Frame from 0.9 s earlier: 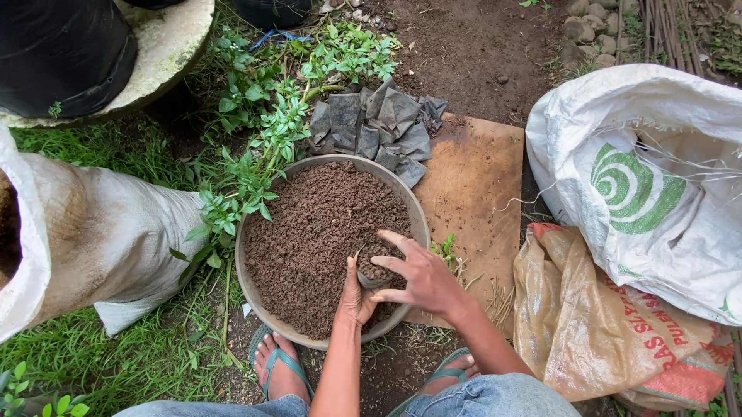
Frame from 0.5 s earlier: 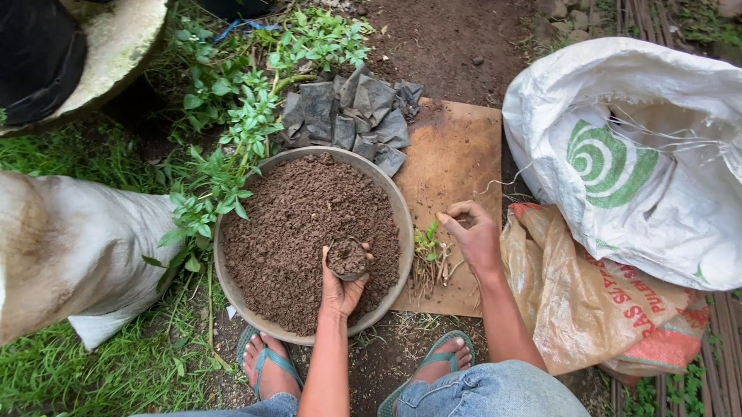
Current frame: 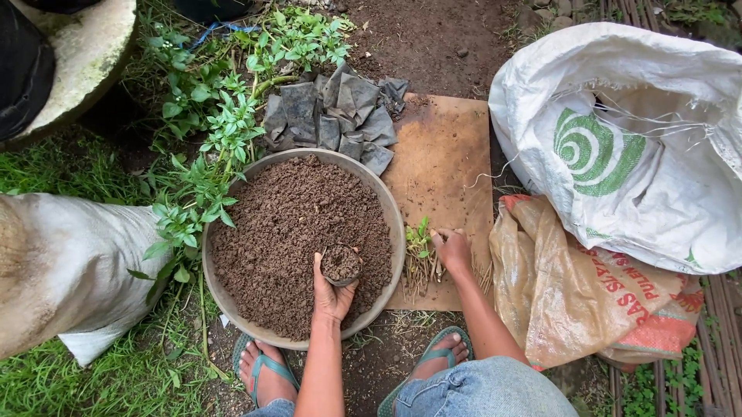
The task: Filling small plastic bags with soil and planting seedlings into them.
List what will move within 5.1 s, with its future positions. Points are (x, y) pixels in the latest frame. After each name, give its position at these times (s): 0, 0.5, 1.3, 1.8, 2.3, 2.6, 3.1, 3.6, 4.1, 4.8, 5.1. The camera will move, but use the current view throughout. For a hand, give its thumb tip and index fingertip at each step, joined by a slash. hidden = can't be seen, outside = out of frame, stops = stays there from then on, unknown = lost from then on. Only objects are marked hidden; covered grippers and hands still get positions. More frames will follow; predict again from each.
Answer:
green leafy seedling: (420, 235) (432, 225) (447, 208) (372, 225) (340, 246) (336, 250) (281, 249) (286, 245) (341, 228) (339, 241) (338, 247)
right hand: (429, 232)/(436, 233) (430, 233)/(431, 228) (453, 216)/(452, 207) (385, 230)/(383, 219) (354, 249)/(352, 242) (354, 252)/(353, 238) (336, 269)/(337, 251) (315, 260)/(314, 247) (349, 248)/(345, 243) (343, 253)/(344, 246) (344, 259)/(349, 252)

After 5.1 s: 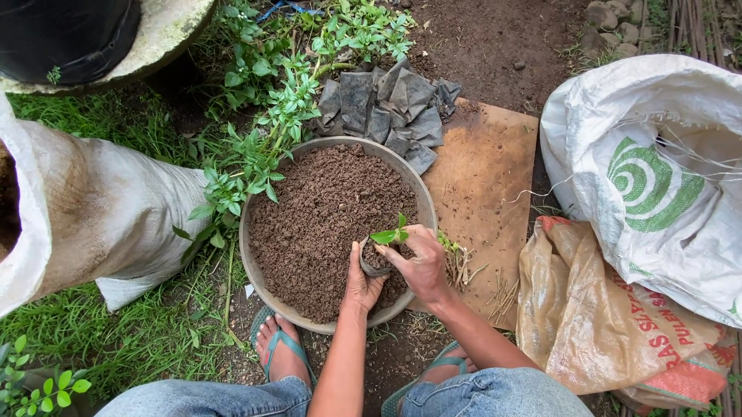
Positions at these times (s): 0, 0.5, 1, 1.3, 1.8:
small soil-filled plastic bag: (377, 256) (375, 257) (375, 257) (376, 258) (361, 248)
green leafy seedling: (392, 235) (383, 245) (378, 239) (379, 242) (349, 239)
left hand: (356, 240)/(372, 243) (355, 239)/(372, 242) (356, 239)/(371, 242) (355, 239)/(371, 244) (337, 237)/(355, 237)
right hand: (382, 249)/(388, 243) (381, 249)/(390, 249) (381, 251)/(386, 244) (383, 251)/(383, 233) (392, 237)/(388, 215)

